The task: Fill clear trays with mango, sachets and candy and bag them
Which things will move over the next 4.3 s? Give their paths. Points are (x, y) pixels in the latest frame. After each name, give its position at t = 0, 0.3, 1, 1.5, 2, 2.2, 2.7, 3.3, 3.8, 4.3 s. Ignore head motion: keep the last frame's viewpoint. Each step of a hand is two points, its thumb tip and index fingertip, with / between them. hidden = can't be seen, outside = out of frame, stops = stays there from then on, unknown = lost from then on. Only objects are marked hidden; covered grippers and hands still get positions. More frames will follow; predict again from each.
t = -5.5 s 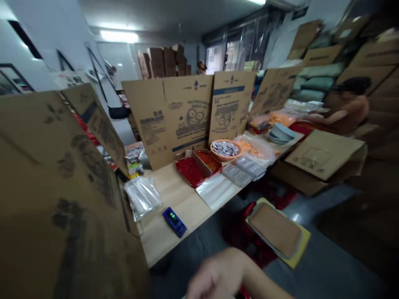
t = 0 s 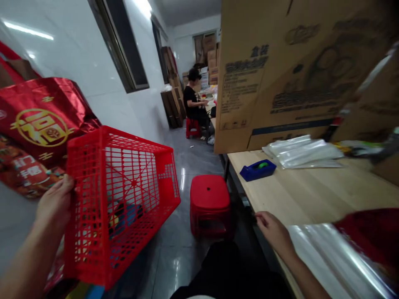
red plastic crate: (122, 203) (165, 178) (203, 190) (264, 214) stops
left hand: (72, 179)/(78, 180) (132, 187)/(137, 190) (199, 222)/(198, 224) (221, 245)/(220, 244) outside unknown
right hand: (259, 218)/(255, 216) (260, 217)/(255, 216) (260, 217)/(256, 217) (274, 232)/(264, 229) unknown

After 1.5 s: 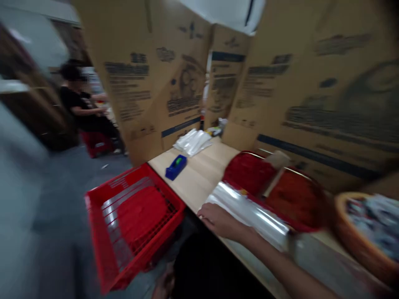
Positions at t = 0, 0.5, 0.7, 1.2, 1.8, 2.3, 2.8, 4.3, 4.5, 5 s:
clear compartment tray: hidden outside outside outside hidden outside outside outside (398, 287) (291, 219)
pair of mango-shaped slices: hidden hidden hidden hidden hidden outside outside (395, 263) (358, 245) (273, 200)
left hand: (176, 264)/(175, 262) (291, 284)/(302, 281) unknown
right hand: (205, 217)/(199, 219) outside outside outside outside outside outside outside (378, 250)/(359, 246) (296, 190)/(290, 189)

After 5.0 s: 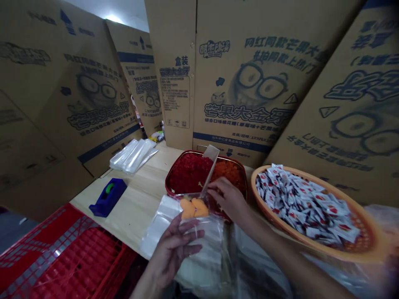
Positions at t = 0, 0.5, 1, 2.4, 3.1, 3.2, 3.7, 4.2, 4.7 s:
clear compartment tray: (199, 233) (175, 206) (177, 202) hidden (180, 203) stops
pair of mango-shaped slices: (193, 208) (168, 191) (170, 187) hidden (169, 187) stops
red gummy candy: hidden hidden (187, 184) hidden (187, 216) stops
orange gummy candies: hidden hidden hidden hidden (197, 202) (179, 214) (176, 219) stops
left hand: (189, 236)/(185, 214) (164, 210)/(163, 199) (167, 199)/(169, 194) unknown
right hand: (209, 190)/(206, 190) (191, 183)/(190, 185) (187, 188)/(187, 185) (216, 205)/(213, 196) (198, 201)/(195, 201) (178, 218)/(171, 219) (196, 196)/(190, 193) (219, 204)/(215, 204) (196, 206)/(195, 206)

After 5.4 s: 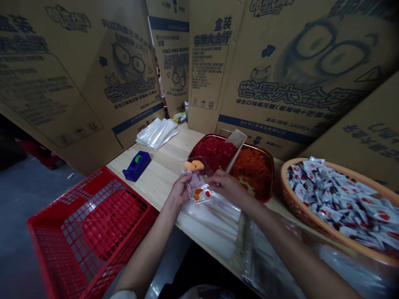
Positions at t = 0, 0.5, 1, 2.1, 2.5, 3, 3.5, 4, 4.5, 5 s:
clear compartment tray: (199, 181) (198, 182) (208, 201) (281, 227) (284, 231) (292, 250) (254, 239) (229, 244) (218, 243) (219, 246)
pair of mango-shaped slices: (194, 166) (193, 167) (205, 175) (272, 196) (278, 200) (287, 211) (253, 207) (230, 211) (218, 211) (217, 214)
red gummy candy: (208, 194) (207, 196) (213, 221) (290, 257) (295, 264) (303, 287) (259, 272) (232, 276) (221, 274) (223, 277)
orange gummy candies: (198, 194) (193, 196) (196, 218) (264, 245) (268, 249) (272, 267) (236, 257) (211, 264) (201, 263) (203, 267)
orange gummy candies: (207, 182) (215, 195) (224, 211) (305, 250) (312, 258) (325, 285) (276, 266) (248, 269) (236, 266) (237, 268)
white sachet with red print: hidden hidden (306, 185) (263, 216) (268, 219) (275, 232) (240, 226) (216, 230) (206, 231) (207, 234)
white sachet with red print: hidden hidden hidden hidden (349, 201) (317, 249) (269, 235) (242, 237) (230, 235) (230, 238)
clear tray lid: hidden hidden (290, 273) (290, 273) (290, 273) (290, 273) (290, 273) (290, 273) (277, 263) (277, 263)
left hand: (192, 176)/(195, 171) (191, 177)/(194, 172) (197, 187)/(201, 183) (257, 198)/(269, 203) (261, 201)/(274, 207) (270, 212)/(283, 218) (237, 210)/(244, 211) (215, 217)/(220, 215) (204, 216)/(211, 217) (204, 220)/(210, 220)
right hand: (208, 188)/(204, 184) (204, 187)/(202, 187) (300, 187)/(293, 184) (315, 196)/(307, 195) (346, 201)/(342, 203) (318, 233)/(313, 229) (364, 278)/(356, 256) (280, 221)/(274, 206) (275, 217)/(268, 208) (279, 216)/(268, 209)

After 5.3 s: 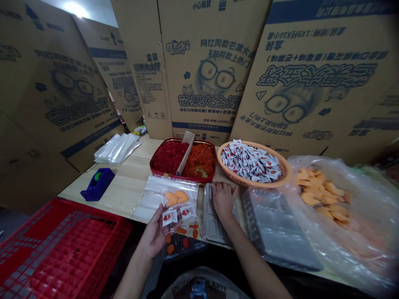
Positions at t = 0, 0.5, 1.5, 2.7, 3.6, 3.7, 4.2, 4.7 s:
clear compartment tray: (181, 223) (179, 227) (190, 237) (229, 208) (235, 168) (232, 166) (228, 169) (215, 179)
pair of mango-shaped slices: (176, 198) (175, 201) (178, 212) (236, 179) (257, 157) (253, 156) (242, 158) (230, 162)
orange gummy candies: (170, 244) (168, 250) (178, 269) (212, 210) hidden hidden hidden hidden
orange gummy candies: (195, 231) (194, 236) (206, 255) (240, 224) hidden hidden hidden hidden
white sachet with red print: (170, 217) (168, 221) (177, 235) (222, 190) (233, 156) (230, 155) (219, 161) (210, 170)
white sachet with red print: (188, 213) (187, 216) (194, 231) (241, 201) (244, 173) (240, 172) (232, 176) (225, 183)
clear tray lid: (221, 216) (222, 217) (189, 245) (229, 206) (241, 165) (238, 163) (235, 167) (220, 177)
clear plastic bag: (160, 200) (160, 200) (160, 200) (171, 204) (195, 212) (197, 211) (198, 213) (191, 224)
left hand: (166, 206)/(173, 205) (164, 210)/(171, 209) (177, 233)/(175, 215) (172, 194)/(174, 195) (190, 205)/(184, 208) (192, 207)/(185, 208) (191, 206)/(185, 207) (183, 204)/(179, 204)
right hand: (214, 185)/(216, 185) (220, 184)/(219, 185) (183, 192)/(185, 188) (238, 192)/(238, 188) (249, 166)/(254, 163) (246, 165)/(250, 161) (236, 170)/(242, 165) (229, 176)/(231, 167)

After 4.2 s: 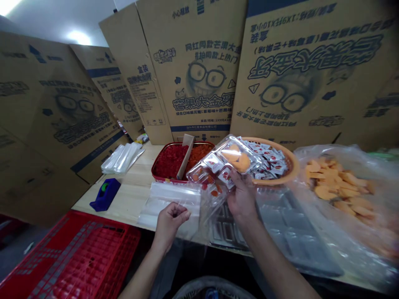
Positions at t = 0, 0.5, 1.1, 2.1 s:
clear compartment tray: (223, 170) (211, 182) (196, 203) hidden
pair of mango-shaped slices: (236, 158) (225, 163) (200, 176) hidden
white sachet with red print: (214, 163) (205, 173) (185, 194) hidden
white sachet with red print: (228, 177) (222, 185) (204, 198) hidden
clear tray lid: (223, 169) (211, 180) (196, 201) hidden
clear plastic bag: (198, 218) (191, 230) (192, 229) hidden
left hand: (190, 211)/(185, 212) (181, 210)/(179, 210) (179, 205)/(179, 206) (113, 197)/(105, 192)
right hand: (231, 171)/(237, 165) (224, 177)/(227, 168) (208, 180)/(213, 163) unknown

